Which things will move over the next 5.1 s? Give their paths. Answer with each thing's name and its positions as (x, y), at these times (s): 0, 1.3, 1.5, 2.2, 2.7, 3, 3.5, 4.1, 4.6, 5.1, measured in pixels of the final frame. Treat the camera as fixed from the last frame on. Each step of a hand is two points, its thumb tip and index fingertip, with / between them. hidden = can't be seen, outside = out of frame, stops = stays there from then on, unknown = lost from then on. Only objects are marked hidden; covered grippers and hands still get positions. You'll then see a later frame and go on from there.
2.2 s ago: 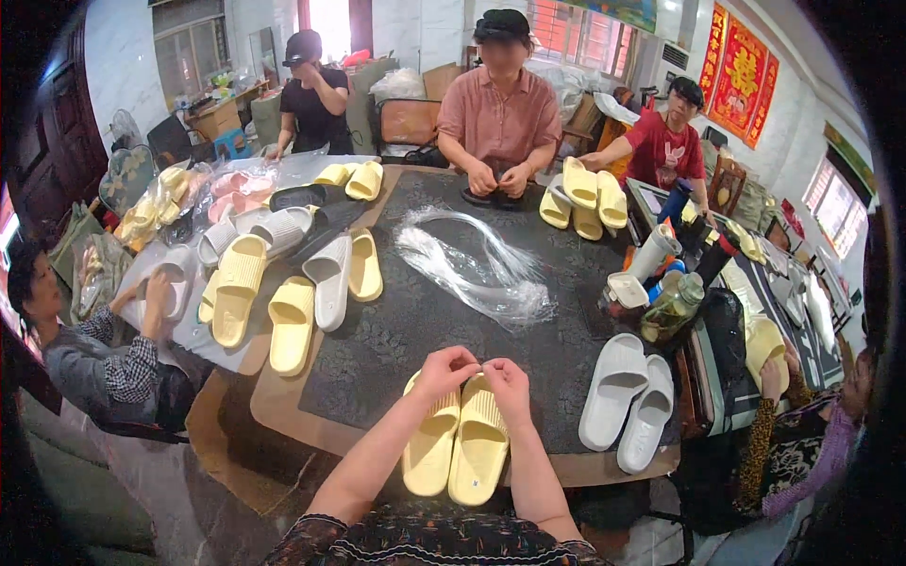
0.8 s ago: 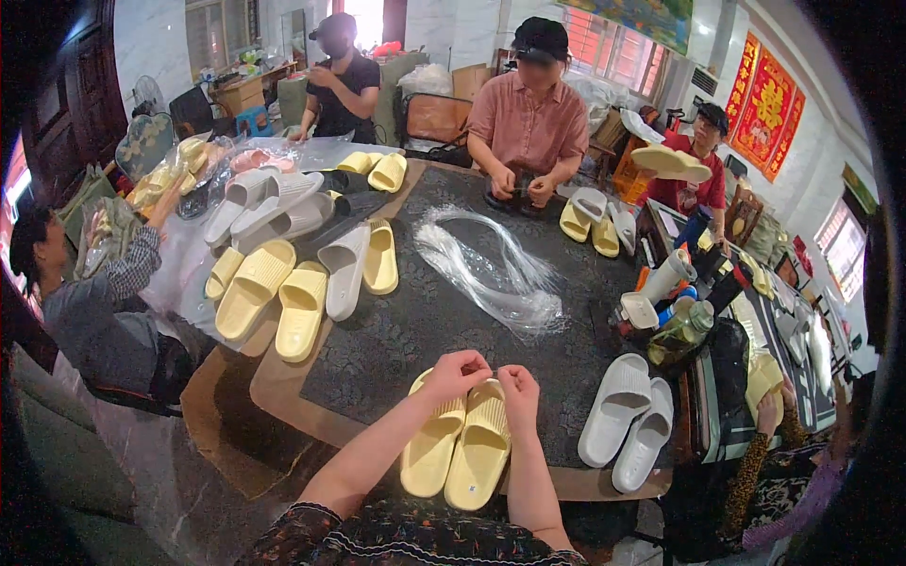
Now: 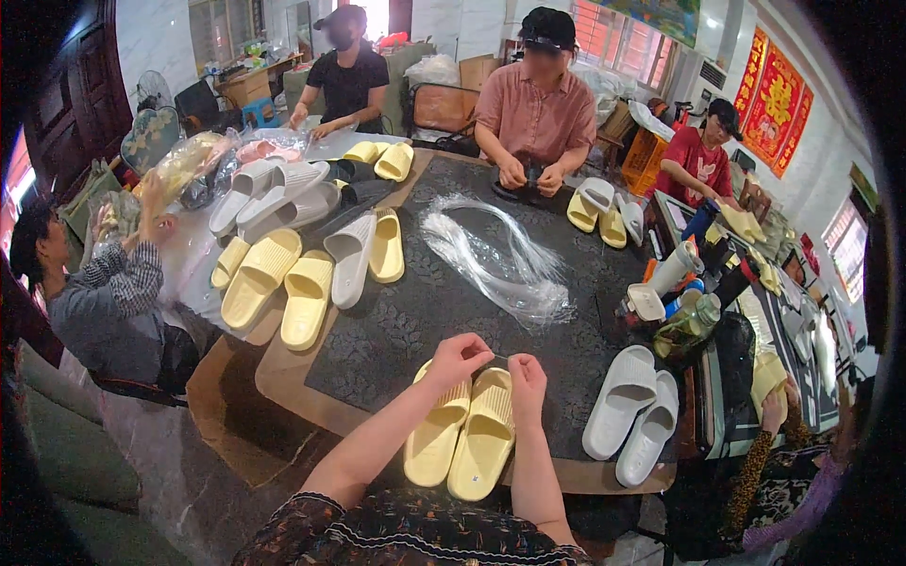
pair of yellow slippers: (460, 430) (460, 430) (460, 430) (460, 430) (460, 430) (460, 430) (459, 425) (465, 423) (465, 427) (518, 423)
pair of yellow slippers: (283, 289) (283, 289) (283, 289) (283, 289) (283, 289) (283, 289) (283, 289) (283, 293) (284, 306) (362, 365)
left hand: (490, 356)/(486, 354) (486, 363)/(483, 360) (487, 360)/(484, 358) (483, 357)/(479, 355) (488, 365)/(485, 362) (483, 351)/(479, 350) (459, 330)/(459, 332) (309, 301)/(296, 285) (313, 303)/(291, 284) (390, 393)/(360, 360)
right hand: (513, 360)/(511, 360) (497, 365)/(495, 365) (504, 363)/(503, 363) (506, 362)/(504, 362) (505, 362)/(504, 363) (519, 364)/(524, 360) (442, 422)/(471, 427) (459, 415)/(478, 420) (455, 416)/(474, 423) (516, 424)/(528, 427)

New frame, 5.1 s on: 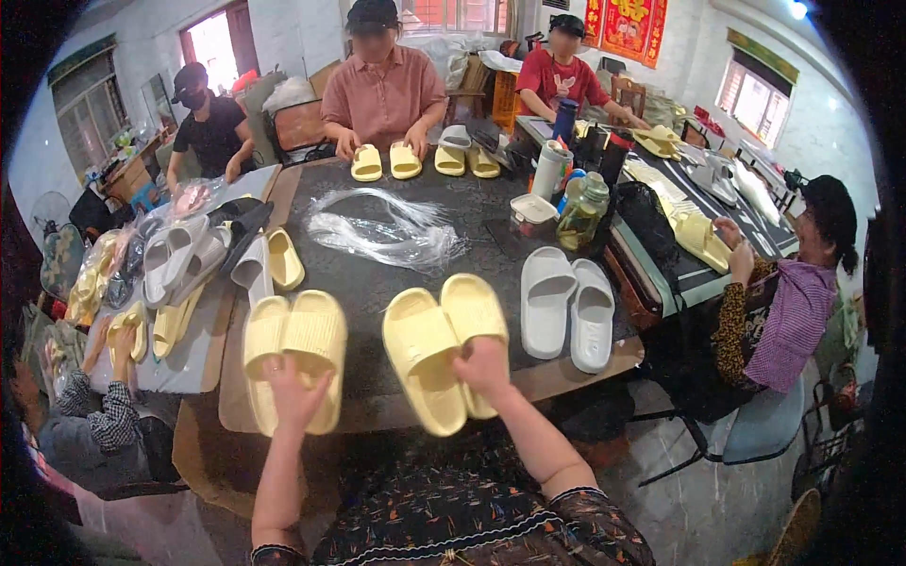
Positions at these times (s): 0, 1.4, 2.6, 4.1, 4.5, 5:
pair of yellow slippers: (447, 351) (568, 281) stops
pair of yellow slippers: (294, 361) (392, 374) stops
left hand: (329, 376)/(292, 358) (399, 387)/(396, 359) (392, 314)/(392, 314) stops
right hand: (450, 355)/(464, 354) (390, 309)/(392, 305) (400, 309)/(403, 309) stops

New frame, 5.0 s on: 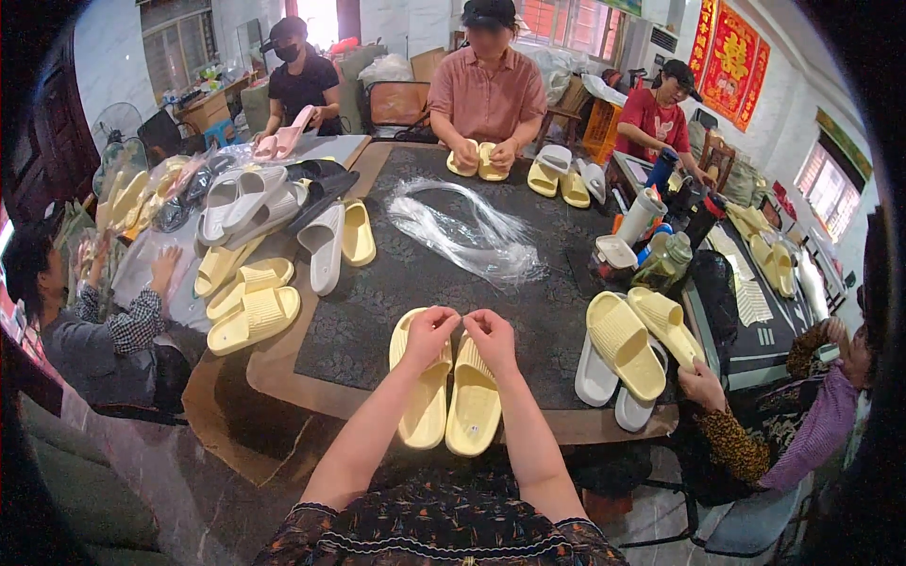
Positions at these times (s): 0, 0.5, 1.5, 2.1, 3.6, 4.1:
right hand: (467, 320)/(467, 320) (464, 324)/(466, 323) (474, 315)/(474, 317) (475, 316)/(476, 315) (478, 315)/(479, 315) (483, 311)/(487, 309)

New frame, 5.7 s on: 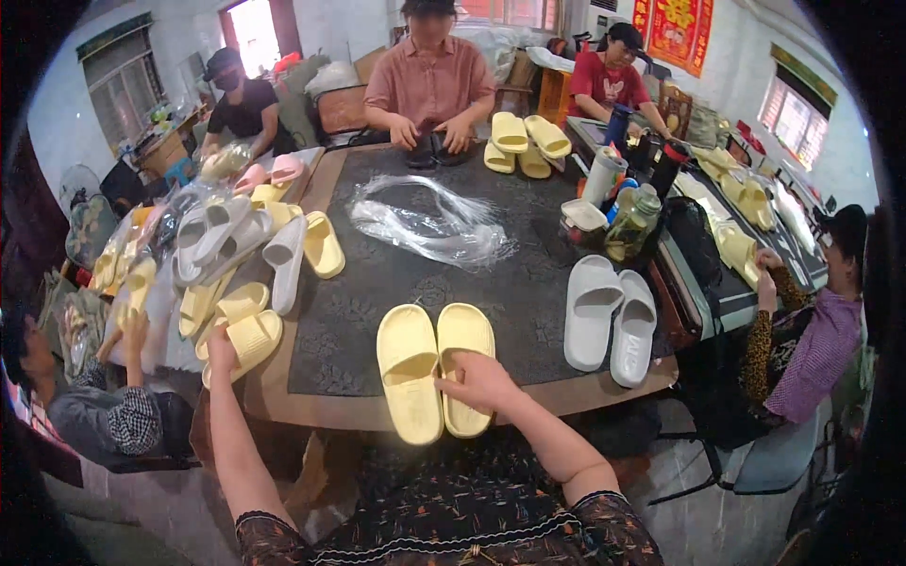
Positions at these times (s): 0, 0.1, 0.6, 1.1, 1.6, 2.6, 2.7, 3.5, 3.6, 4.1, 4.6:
pair of yellow slippers: (436, 372) (459, 360) (459, 360) (459, 360) (459, 360) (475, 350) (474, 350) (597, 324) (613, 317) (637, 292) (726, 228)
pair of yellow slippers: (239, 334) (255, 330) (308, 378) (363, 375) (361, 377) (366, 378) (365, 379) (401, 381) (410, 379) (459, 367) (461, 366)
left hand: (235, 332)/(229, 322) (245, 328)/(241, 320) (297, 376)/(291, 372) (351, 371)/(342, 368) (350, 373)/(343, 369) (361, 380)/(349, 374) (362, 382)/(348, 376) (403, 386)/(392, 379) (412, 385)/(400, 376) (462, 370)/(451, 362) (440, 332)/(433, 323)
right hand: (439, 381)/(451, 365) (470, 374)/(474, 363) (562, 258)/(590, 248) (553, 252)/(589, 241) (551, 251)/(585, 241) (459, 361)/(484, 356) (462, 360)/(485, 356) (608, 346)/(617, 347) (627, 336)/(635, 337) (637, 303)/(657, 294) (467, 312)/(480, 304)

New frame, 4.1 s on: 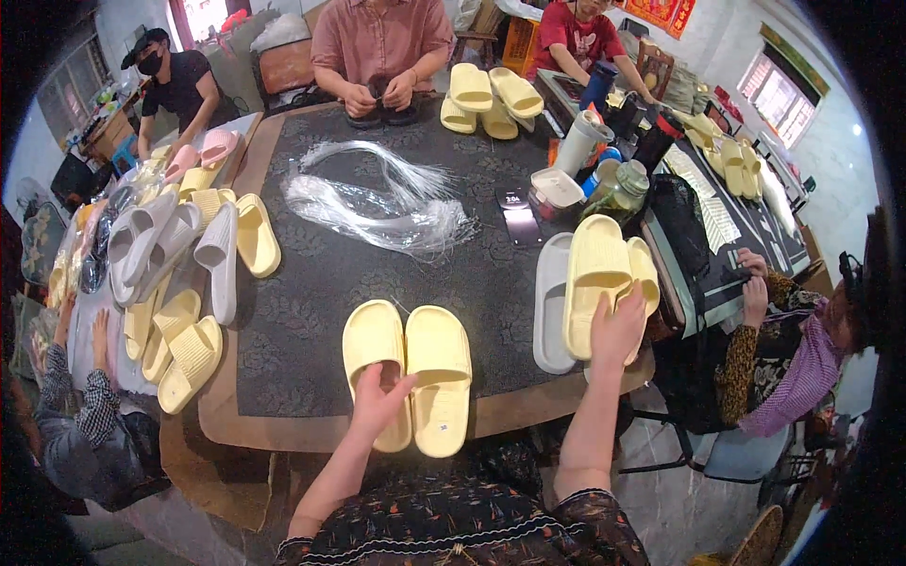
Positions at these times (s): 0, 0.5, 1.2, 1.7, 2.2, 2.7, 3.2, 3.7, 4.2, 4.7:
pair of yellow slippers: (609, 290) (719, 225) stops
left hand: (410, 380)/(397, 369) (378, 350)/(369, 336) (389, 298)/(390, 293) stops
right hand: (607, 295)/(630, 285) (408, 316)/(423, 302) (405, 297)/(407, 294) (399, 301)/(405, 303) (400, 299)/(405, 302) stops

